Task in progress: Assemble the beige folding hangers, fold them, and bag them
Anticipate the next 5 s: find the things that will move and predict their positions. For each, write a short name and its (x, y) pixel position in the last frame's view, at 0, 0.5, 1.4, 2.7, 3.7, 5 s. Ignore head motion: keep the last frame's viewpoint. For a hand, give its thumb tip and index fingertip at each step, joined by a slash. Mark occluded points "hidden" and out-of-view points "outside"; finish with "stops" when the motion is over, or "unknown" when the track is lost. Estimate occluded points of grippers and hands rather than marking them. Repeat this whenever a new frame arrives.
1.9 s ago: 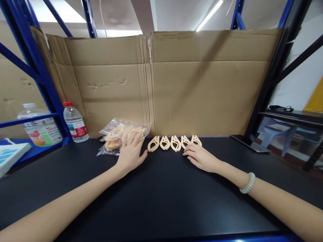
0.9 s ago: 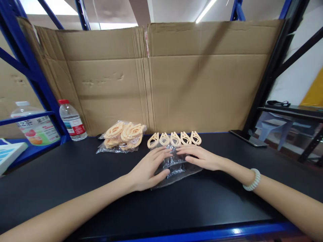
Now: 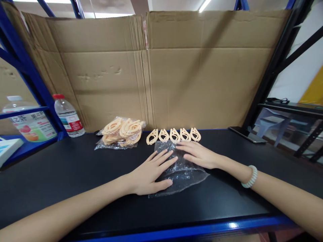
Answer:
beige folding hanger: (195, 134) (195, 134) (207, 136) (180, 149) (183, 154) (183, 154)
beige folding hanger: (185, 135) (185, 135) (185, 135) (185, 135) (206, 143) (161, 153)
left hand: (171, 184)/(179, 160) (170, 178)/(180, 163) (170, 177)/(180, 174) (172, 180)/(184, 165) (167, 177)/(180, 173) (162, 176)/(181, 170)
right hand: (184, 156)/(175, 147) (209, 139)/(191, 132) (212, 128)/(209, 130) (184, 165)/(188, 170) (217, 138)/(209, 137) (183, 132)/(176, 132)

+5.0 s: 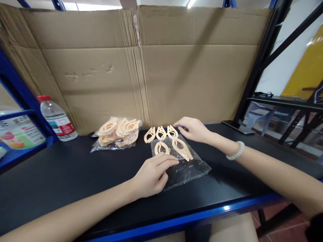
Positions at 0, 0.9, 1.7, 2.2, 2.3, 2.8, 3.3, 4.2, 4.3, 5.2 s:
clear plastic bag: (180, 162) (181, 164) (174, 161) (180, 161) (178, 160) stops
beige folding hanger: (172, 132) (204, 134) (180, 149) stops
beige folding hanger: (161, 133) (161, 133) (161, 133) (161, 134) (161, 135) (175, 130) (208, 142) (167, 151) (166, 150) (160, 147)
left hand: (164, 172)/(181, 164) (165, 170)/(181, 164) (164, 172)/(181, 165) (164, 175)/(181, 170) (164, 174)/(181, 171) (164, 171)/(178, 172) (165, 166)/(169, 165) (166, 161)/(168, 163) (166, 162)/(168, 163) (162, 169)/(170, 173)
right hand: (180, 129)/(174, 129) (219, 130)/(212, 129) (186, 158)/(190, 161) (168, 131)/(156, 129) (166, 131)/(155, 130) (181, 129)/(180, 128) (223, 139)/(217, 137) (175, 170)/(171, 167) (175, 169)/(171, 165) (155, 134)/(152, 135)

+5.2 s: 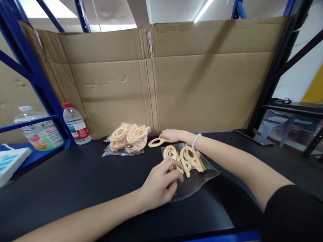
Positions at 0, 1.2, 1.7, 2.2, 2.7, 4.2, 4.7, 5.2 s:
clear plastic bag: (188, 169) (190, 173) (195, 172) (202, 201) (193, 195) (191, 190) (201, 182) (196, 184)
beige folding hanger: (157, 142) (191, 156) (196, 158) (212, 194) (202, 188) (201, 180) (196, 170) (201, 171)
left hand: (173, 179)/(182, 184) (173, 169)/(184, 167) (167, 194)/(176, 190) (167, 213)/(165, 216) (163, 215)/(169, 218) outside/(185, 229) outside/(239, 202) outside/(220, 218)
right hand: (164, 140)/(161, 141) (207, 165)/(200, 165) (218, 174)/(217, 172) (238, 192)/(238, 203) (225, 193)/(219, 197) (228, 187)/(216, 184) (197, 155)/(196, 158) (222, 170)/(209, 168)

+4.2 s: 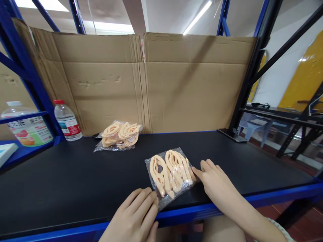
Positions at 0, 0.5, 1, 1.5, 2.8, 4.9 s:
clear plastic bag: (171, 175) (179, 168) (175, 170) (197, 185) (202, 158) (214, 135)
beige folding hanger: (179, 167) (176, 158) (179, 159) (207, 179) hidden hidden
left hand: (157, 217)/(163, 203) (221, 209)/(207, 183) (200, 223)/(191, 193) (178, 216)/(182, 217) (163, 153)/(155, 159) (112, 136)/(109, 133)
right hand: (202, 174)/(194, 172) (180, 149)/(179, 152) (199, 160)/(189, 160) (230, 207)/(221, 192) (193, 175)/(188, 157) (133, 128)/(133, 130)

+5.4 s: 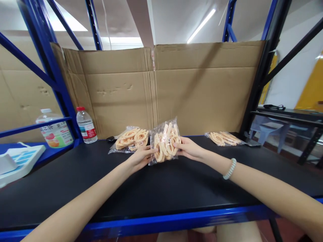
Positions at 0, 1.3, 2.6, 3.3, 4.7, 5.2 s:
clear plastic bag: (165, 143) (180, 165) (181, 142) (183, 137) (154, 120) (135, 131)
left hand: (159, 150)/(157, 147) (159, 155)/(159, 162) (169, 127)/(169, 129) (176, 115)/(174, 115) (147, 103)/(143, 102) (119, 124)/(116, 122)
right hand: (171, 145)/(170, 142) (209, 158)/(207, 168) (197, 141)/(193, 141) (192, 140)/(192, 139) (190, 145)/(189, 142) (191, 143)/(190, 140)

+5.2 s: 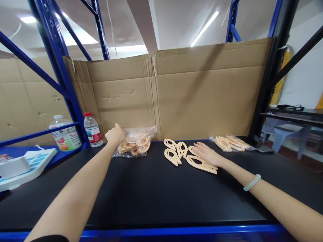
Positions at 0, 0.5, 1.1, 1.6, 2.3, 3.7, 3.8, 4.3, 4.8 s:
beige folding hanger: (201, 164) (193, 161) (191, 146) (193, 146) (183, 163) (177, 178) (176, 180) (174, 186) (169, 164)
beige folding hanger: (172, 157) (175, 160) (167, 146) stops
beige folding hanger: (170, 144) (169, 142) (159, 142) (164, 142) stops
beige folding hanger: (182, 149) (181, 148) (175, 141) stops
beige folding hanger: (194, 151) (193, 150) (187, 141) stops
left hand: (122, 129)/(119, 127) (175, 168)/(183, 153) (178, 147)/(175, 136) (177, 168)/(180, 164) (182, 162)/(182, 164) (187, 166)/(188, 171) (186, 166)/(187, 172) (185, 170)/(182, 179) (175, 153)/(178, 154)
right hand: (193, 148)/(193, 145) (194, 168)/(189, 153) (190, 149)/(194, 139) (198, 151)/(199, 148) (188, 161)/(184, 151) (188, 164)/(188, 166) (188, 165)/(188, 167) (190, 170)/(193, 178) (202, 154)/(198, 150)

